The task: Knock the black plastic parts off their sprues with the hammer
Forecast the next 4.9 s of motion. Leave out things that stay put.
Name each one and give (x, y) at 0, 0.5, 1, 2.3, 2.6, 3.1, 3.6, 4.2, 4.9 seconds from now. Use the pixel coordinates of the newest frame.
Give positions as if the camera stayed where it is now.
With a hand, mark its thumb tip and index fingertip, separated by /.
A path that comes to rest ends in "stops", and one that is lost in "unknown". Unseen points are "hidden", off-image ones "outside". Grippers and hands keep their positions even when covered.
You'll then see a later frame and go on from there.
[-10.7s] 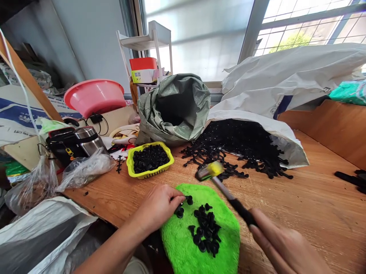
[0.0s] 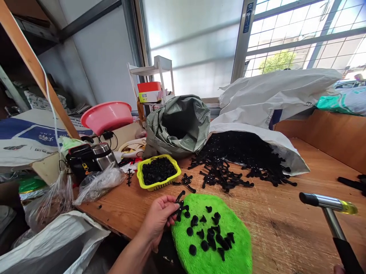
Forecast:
hammer with yellow and black head: hidden hidden (212, 215) (239, 218) (242, 225) (217, 231) (215, 228) (245, 234) (235, 240)
black plastic sprue with parts: (181, 205) (180, 207) (179, 209) (187, 203) (186, 206) (187, 207) (186, 204) (180, 235) (180, 236)
left hand: (181, 203)/(177, 203) (182, 208)/(177, 205) (184, 210)/(176, 215) (187, 206)/(182, 192) (190, 208)/(182, 194) (190, 206)/(180, 192) (191, 207)/(181, 194) (180, 229)/(184, 225) (180, 229)/(185, 226)

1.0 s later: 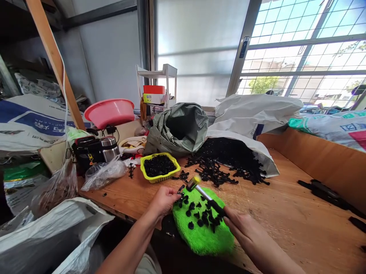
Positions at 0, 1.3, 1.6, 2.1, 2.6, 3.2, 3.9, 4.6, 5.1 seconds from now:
hammer with yellow and black head: (208, 199) (227, 201) (229, 206) (211, 211) (209, 209) (231, 209) (225, 212) (210, 220) (238, 206)
black plastic sprue with parts: (182, 195) (187, 191) (187, 194) (187, 194) (187, 192) (182, 214) (182, 215) (182, 216) (187, 197)
left hand: (186, 195)/(179, 199) (188, 193)/(182, 183) (190, 194)/(182, 185) (190, 193)/(181, 183) (191, 194)/(182, 184) (183, 209)/(184, 208) (183, 209)/(185, 209) (184, 212)/(185, 213) (186, 199)/(182, 195)
right hand: (225, 217)/(222, 222) (241, 221)/(231, 221) (245, 229)/(234, 224) (231, 230)/(227, 233) (228, 226)/(225, 229) (254, 235)/(246, 237) (249, 240)/(234, 224) (234, 238)/(226, 238) (256, 233)/(246, 238)

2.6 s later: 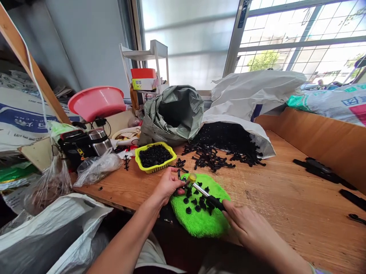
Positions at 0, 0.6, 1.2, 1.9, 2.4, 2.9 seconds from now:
hammer with yellow and black head: (206, 196) (229, 195) (222, 198) (208, 206) (235, 192) (241, 194)
black plastic sprue with parts: (184, 180) (179, 202) (179, 204) (180, 204) (183, 186) (179, 189)
left hand: (188, 182)/(179, 173) (179, 198)/(182, 196) (180, 198)/(182, 197) (181, 201)/(183, 201) (181, 189)/(178, 185) (182, 192)/(177, 187)
right hand: (226, 211)/(222, 214) (251, 219)/(243, 220) (246, 224)/(231, 209) (231, 222)/(223, 222) (254, 217)/(243, 221) (249, 216)/(246, 225)

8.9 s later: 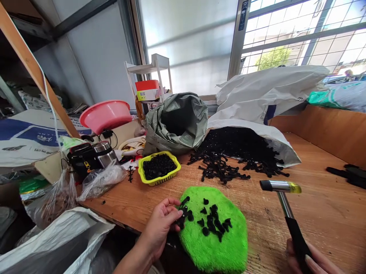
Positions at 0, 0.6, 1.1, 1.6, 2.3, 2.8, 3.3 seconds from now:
hammer with yellow and black head: hidden hidden (216, 224) (214, 223) hidden hidden (232, 216)
black plastic sprue with parts: (184, 209) (184, 212) (184, 211) (185, 210) (180, 204) (191, 206) (194, 209)
left hand: (184, 210)/(180, 205) (185, 209)/(179, 203) (186, 209)/(179, 203) (186, 211)/(181, 207) (181, 200)/(178, 199) (193, 200)/(192, 200) (194, 204)/(194, 203)

